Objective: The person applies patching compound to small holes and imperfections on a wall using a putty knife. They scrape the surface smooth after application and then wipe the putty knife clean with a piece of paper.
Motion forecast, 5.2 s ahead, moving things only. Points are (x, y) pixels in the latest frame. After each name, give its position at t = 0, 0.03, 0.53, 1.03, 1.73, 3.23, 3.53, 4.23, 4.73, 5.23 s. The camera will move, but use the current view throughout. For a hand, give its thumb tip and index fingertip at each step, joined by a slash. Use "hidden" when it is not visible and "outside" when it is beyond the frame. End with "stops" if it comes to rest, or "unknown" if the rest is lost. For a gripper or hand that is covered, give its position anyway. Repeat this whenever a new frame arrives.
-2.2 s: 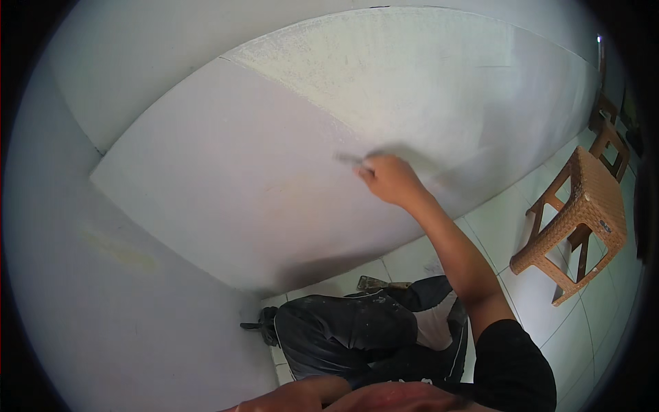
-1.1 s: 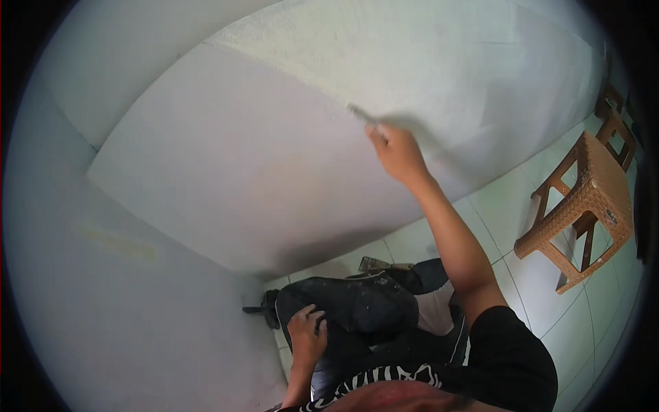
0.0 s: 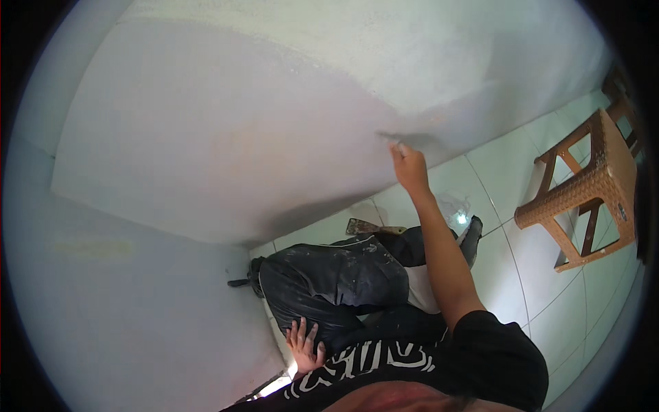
worn gray-white piece of sandpaper: (390, 139) (397, 132) (388, 141) (401, 131) (383, 161) (402, 137) (418, 115) (398, 131) (430, 117) (427, 118)
right hand: (388, 146)/(402, 159) (392, 140)/(404, 155) (389, 145)/(404, 156) (396, 142)/(412, 155) (387, 155)/(403, 165) (396, 139)/(410, 157) (406, 130)/(412, 152) (396, 142)/(399, 154) (419, 131)/(415, 143) (416, 132)/(417, 138)

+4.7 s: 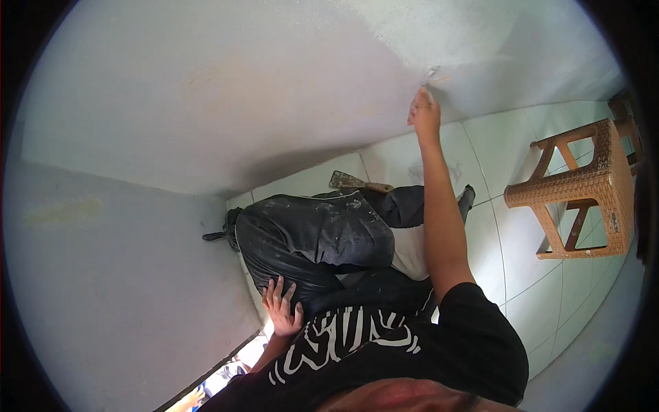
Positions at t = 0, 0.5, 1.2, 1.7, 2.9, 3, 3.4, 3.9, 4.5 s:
worn gray-white piece of sandpaper: (429, 77) (426, 77) (418, 78) (330, 130) (356, 98) (359, 98) (355, 107) (351, 113) (359, 110)
left hand: (299, 303)/(293, 285) (299, 304)/(293, 286) (299, 304)/(293, 286) (299, 304)/(293, 285) (298, 304)/(292, 286) (299, 304)/(293, 285) (297, 296)/(291, 282) outside outside
right hand: (415, 89)/(409, 101) (413, 90)/(412, 96) (411, 90)/(407, 102) (339, 137)/(349, 143) (365, 107)/(374, 120) (367, 108)/(378, 119) (363, 111)/(376, 124) (360, 117)/(370, 130) (366, 116)/(375, 129)

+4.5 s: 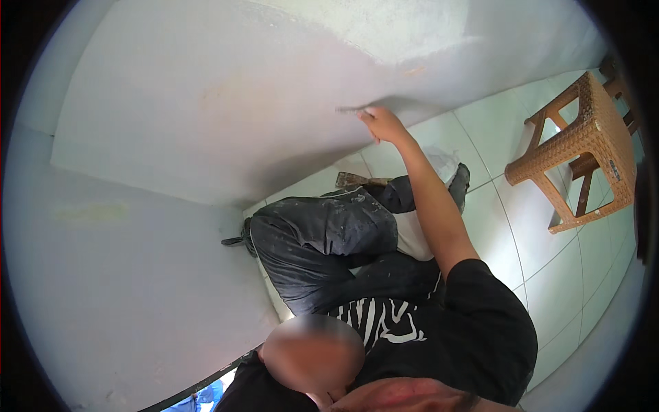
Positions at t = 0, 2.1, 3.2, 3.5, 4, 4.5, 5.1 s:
worn gray-white piece of sandpaper: (351, 111) (370, 95) (356, 165) (351, 153) (354, 153) (342, 159) (335, 137)
left hand: (316, 395)/(323, 397) (290, 383)/(292, 385) (354, 173)/(353, 170) (353, 161)/(353, 163) (350, 161)/(354, 162) (339, 158)/(337, 154) (330, 150)/(343, 150)
right hand: (357, 116)/(368, 127) (380, 98)/(388, 114) (354, 167)/(364, 166) (348, 150)/(356, 151) (355, 148)/(350, 147) (348, 159)/(338, 152) (336, 141)/(336, 140)

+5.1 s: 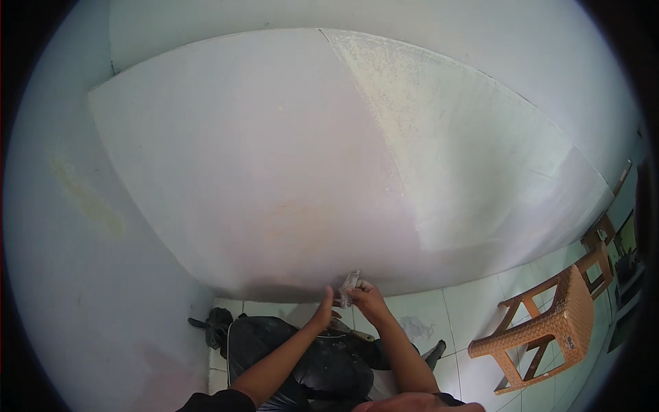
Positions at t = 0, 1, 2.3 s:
worn gray-white piece of sandpaper: (349, 286) (338, 291) (332, 296)
right hand: (350, 291)/(349, 289) (340, 297)/(342, 294) (337, 295)/(331, 290)

